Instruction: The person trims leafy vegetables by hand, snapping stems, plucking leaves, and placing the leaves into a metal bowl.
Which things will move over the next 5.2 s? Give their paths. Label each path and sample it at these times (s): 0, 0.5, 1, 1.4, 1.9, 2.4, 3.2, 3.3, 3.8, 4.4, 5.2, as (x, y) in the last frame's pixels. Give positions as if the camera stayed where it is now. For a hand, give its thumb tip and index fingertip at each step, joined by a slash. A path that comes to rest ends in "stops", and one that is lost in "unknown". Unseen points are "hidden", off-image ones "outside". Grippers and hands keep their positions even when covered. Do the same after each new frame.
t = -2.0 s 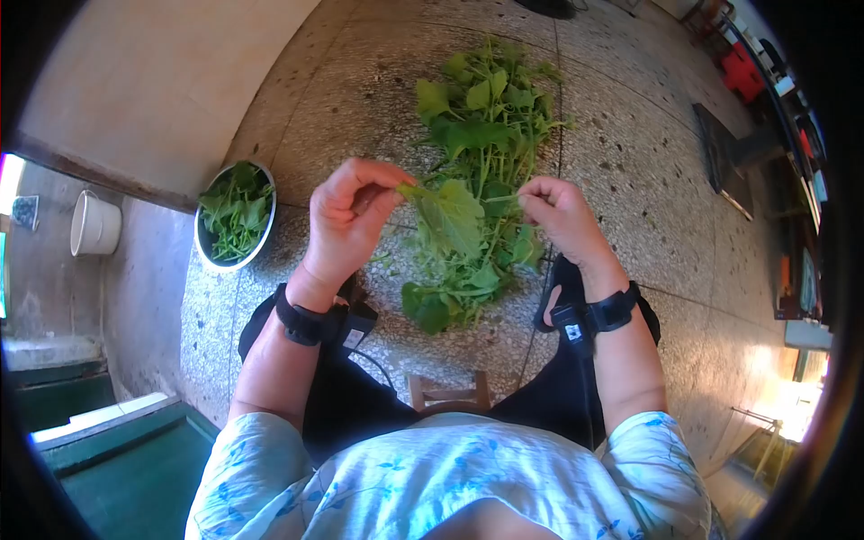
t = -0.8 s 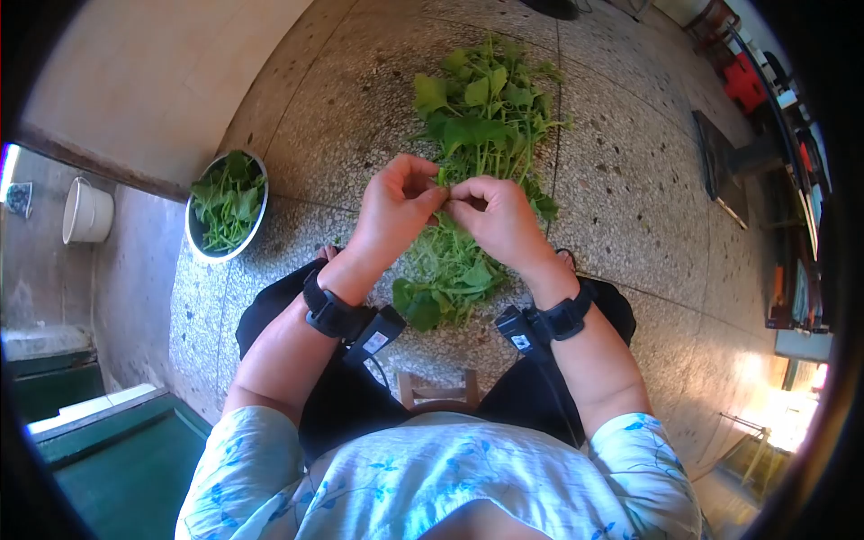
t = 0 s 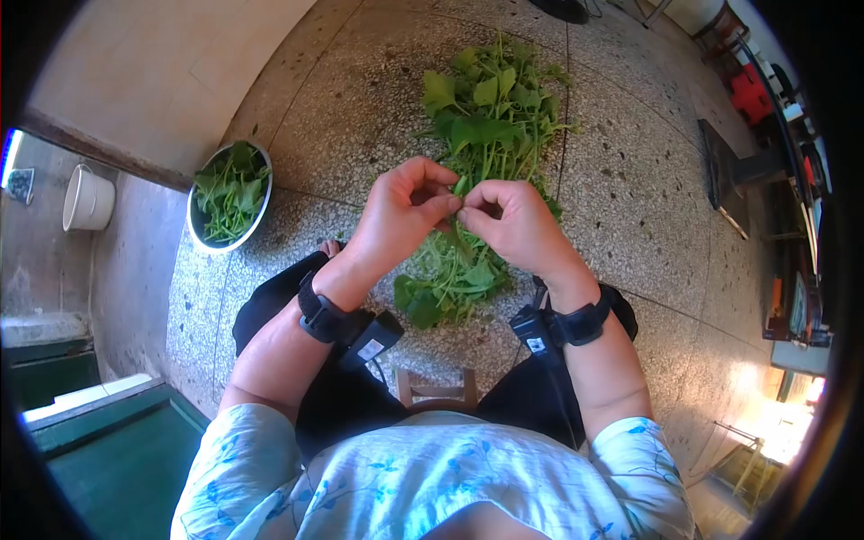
small leafy shoot with tendril: (460, 196) (461, 202) (419, 152) (439, 158) (451, 187) (450, 189) (453, 215) (454, 211) (479, 224) (475, 221) (485, 169)
small torn leaf: hidden hidden hidden hidden hidden hidden hidden hidden (542, 188) (531, 198) (585, 190)
left hand: (455, 201)/(453, 186) (458, 200)/(462, 177) (363, 138)/(370, 118) (366, 134)/(372, 109) (420, 154)/(428, 137) (445, 176)/(444, 174) (445, 190)/(446, 194) (446, 191)/(447, 196) (460, 216)/(465, 205) (468, 207)/(473, 193) (425, 186)/(424, 173)
right hand: (464, 215)/(469, 219) (471, 212)/(480, 212) (574, 173)/(570, 175) (537, 203)/(529, 205) (490, 223)/(485, 195) (470, 211)/(474, 205) (476, 203)/(480, 200) (481, 198)/(483, 194) (541, 153)/(532, 155) (535, 161)/(533, 177) (592, 159)/(586, 171)

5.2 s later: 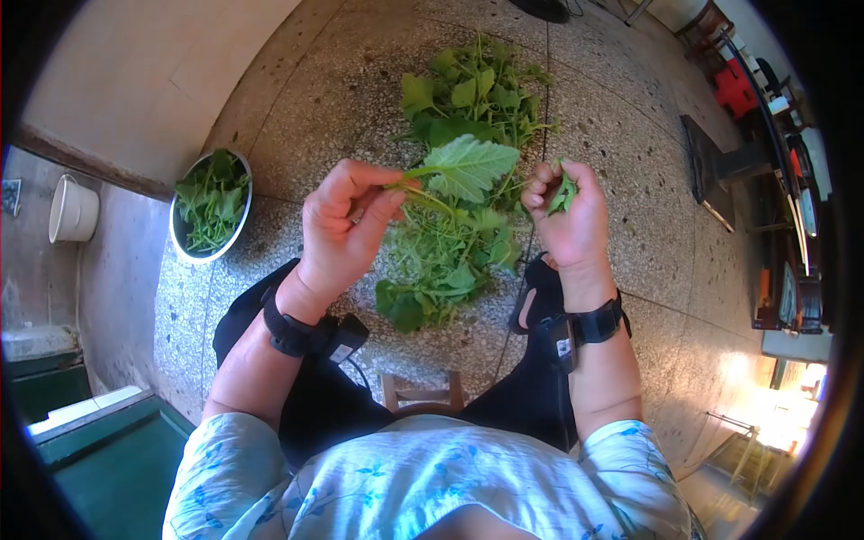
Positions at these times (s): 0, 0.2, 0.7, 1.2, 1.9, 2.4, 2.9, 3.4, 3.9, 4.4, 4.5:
small leafy shoot with tendril: (456, 175) (416, 153) (436, 148) (491, 156) (500, 197) (471, 142) (486, 155) (446, 136) (426, 147) (410, 155) (368, 139)
small torn leaf: (562, 193) (578, 201) hidden hidden hidden hidden hidden hidden hidden hidden hidden
left hand: (396, 196)/(394, 182) (357, 163)/(355, 153) (362, 152)/(367, 150) (448, 211)/(447, 206) (459, 209)/(461, 216) (447, 180)/(453, 183) (462, 199)/(465, 199) (429, 183)/(436, 186) (420, 208)/(425, 208) (392, 213)/(397, 213) (351, 200)/(355, 197)
right hand: (567, 161)/(562, 173) (580, 170)/(574, 180) (445, 240)/(447, 207) (492, 168)/(485, 183) (537, 156)/(540, 172) (479, 198)/(481, 190) (493, 199)/(496, 195) (499, 190)/(502, 188) (443, 223)/(445, 217) (491, 179)/(494, 178) (492, 183)/(493, 183)

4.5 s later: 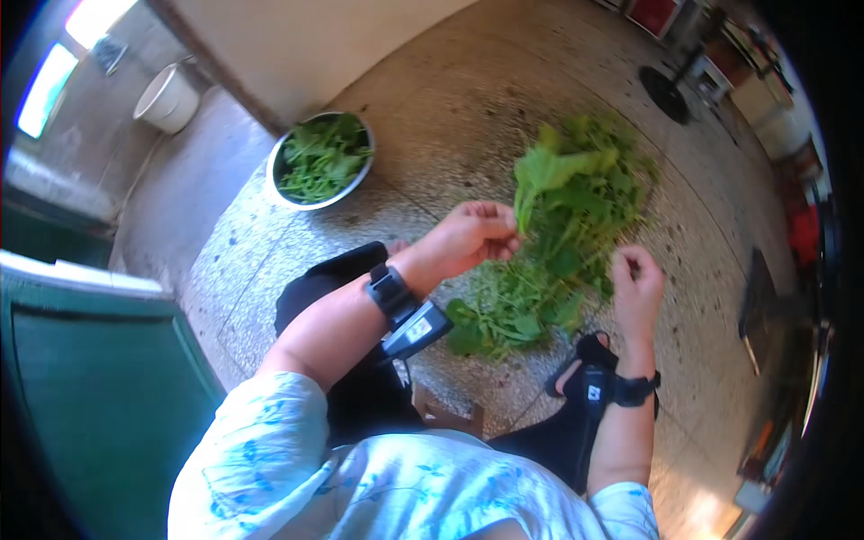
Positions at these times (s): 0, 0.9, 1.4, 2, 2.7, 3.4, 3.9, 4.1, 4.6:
metal bowl of leaves: (321, 161) (321, 161) (321, 161) (321, 161) (325, 174) (332, 194) stops
left hand: (507, 218)/(511, 217) (512, 221)/(514, 219) (475, 175)/(478, 168) (267, 103)/(257, 80) (351, 222)/(351, 212) (334, 226)/(323, 210) (313, 183)/(311, 168) (334, 112)/(338, 102) (700, 274)/(694, 257)
right hand: (616, 253)/(616, 254) (609, 278)/(598, 269) (673, 318)/(686, 289) (578, 291)/(576, 280) (555, 301)/(555, 296) (549, 304)/(548, 299) (550, 293)/(549, 287) (610, 277)/(600, 279) (669, 332)/(662, 321)

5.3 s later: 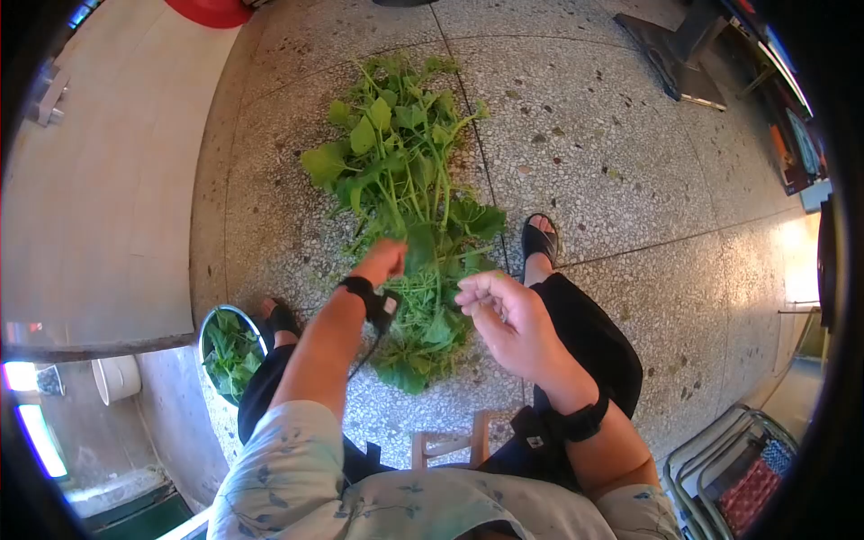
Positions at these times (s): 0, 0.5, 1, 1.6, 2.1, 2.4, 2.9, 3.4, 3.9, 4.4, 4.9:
long leafy vine: hidden (341, 271) (372, 236) (387, 259) (373, 233) (362, 254) (310, 251) (456, 201) (488, 195) (387, 201) (312, 255)
large broad leaf with stalk: hidden hidden (361, 230) (360, 257) (359, 277) (359, 289) (339, 295) (312, 352) (397, 318) (415, 384) (415, 384)
leafy vine tip: hidden hidden hidden hidden hidden hidden hidden hidden hidden (289, 73) (191, 262)
left hand: (404, 251)/(399, 266) (332, 381)/(353, 366) (376, 371)/(353, 365) (349, 338)/(346, 348) (362, 355)/(364, 352) (373, 377)/(373, 384) (370, 379)/(353, 363) (350, 358)/(345, 351) (249, 307)/(260, 303) (297, 312)/(307, 290) (152, 299)/(163, 285)
right hand: (475, 307)/(468, 288) (393, 294)/(368, 302) (363, 289)/(356, 282) (363, 302)/(360, 305) (373, 299)/(367, 310) (389, 278)/(372, 275) (378, 295)/(358, 297) (503, 213)/(472, 219) (544, 219)/(513, 219) (416, 293)/(412, 285) (428, 273)/(420, 279)

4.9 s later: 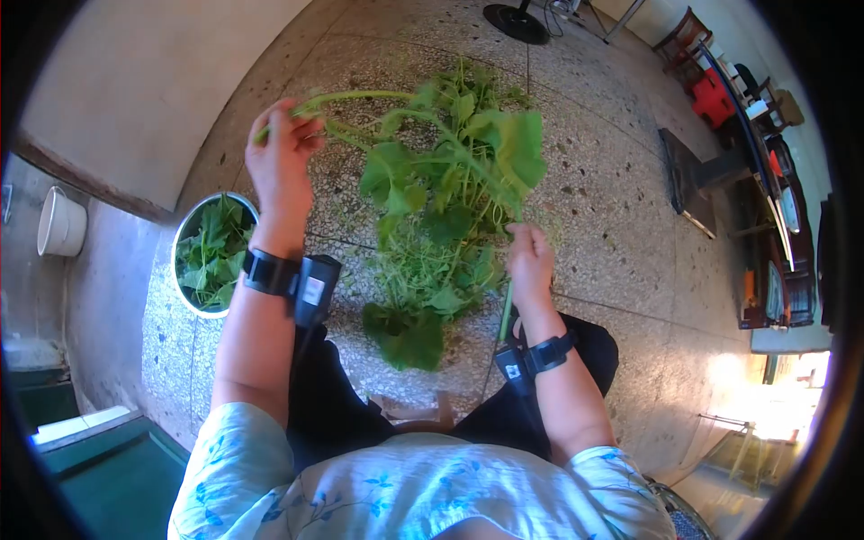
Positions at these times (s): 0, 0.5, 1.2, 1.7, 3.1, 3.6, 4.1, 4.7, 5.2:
long leafy vine: (479, 165) (600, 194) (559, 225) (656, 230) (603, 211) (530, 213) (499, 192) (549, 197) (470, 200)
leafy vine tip: (344, 105) (301, 136) hidden hidden hidden hidden (432, 172) (377, 210) (394, 192)
left hand: (278, 109)/(295, 105) (318, 143)/(335, 152) (470, 289)/(468, 284) (405, 277)/(398, 278) (469, 228)/(464, 230) (457, 233)/(470, 224) (441, 228)/(442, 223) (326, 179)/(330, 175) (432, 255)/(439, 245)
right hand: (520, 228)/(507, 231) (559, 213)/(551, 228) (541, 209)/(528, 209) (610, 217)/(597, 202) (535, 220)/(528, 214) (487, 238)/(481, 236) (480, 238)/(485, 242) (522, 229)/(521, 223) (463, 246)/(463, 249)

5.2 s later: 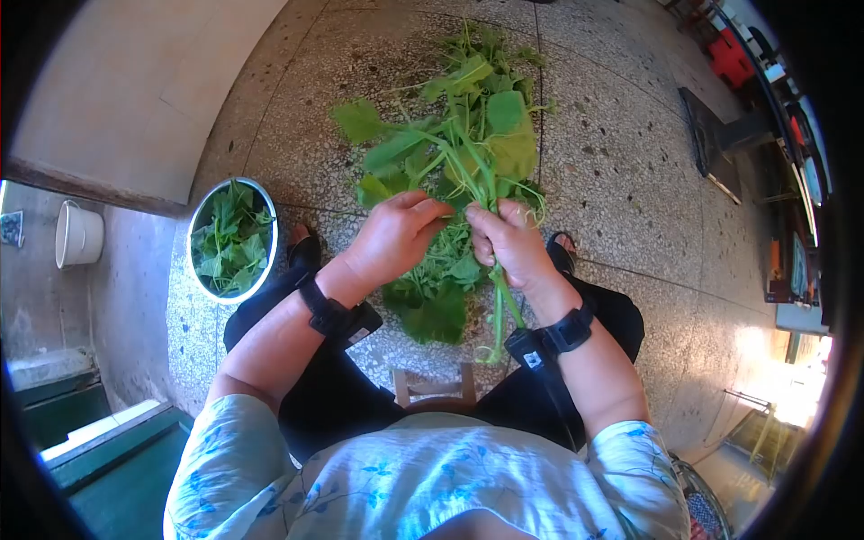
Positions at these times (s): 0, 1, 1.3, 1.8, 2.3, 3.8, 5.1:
long leafy vine: (475, 162) (579, 166) (538, 168) (560, 185) (546, 184) (480, 155) (474, 181)
leafy vine tip: (391, 159) hidden hidden hidden hidden (422, 234) (217, 209)
left hand: (438, 224)/(445, 212) (428, 212)/(444, 204) (449, 211)/(464, 205) (450, 213)/(457, 208) (464, 202)/(476, 192) (379, 212)/(382, 210) (228, 211)/(224, 207)
right hand: (471, 212)/(471, 216) (517, 197)/(513, 208) (492, 202)/(489, 213) (494, 205)/(490, 221) (482, 213)/(471, 212) (459, 201)/(454, 201) (469, 228)/(468, 214)

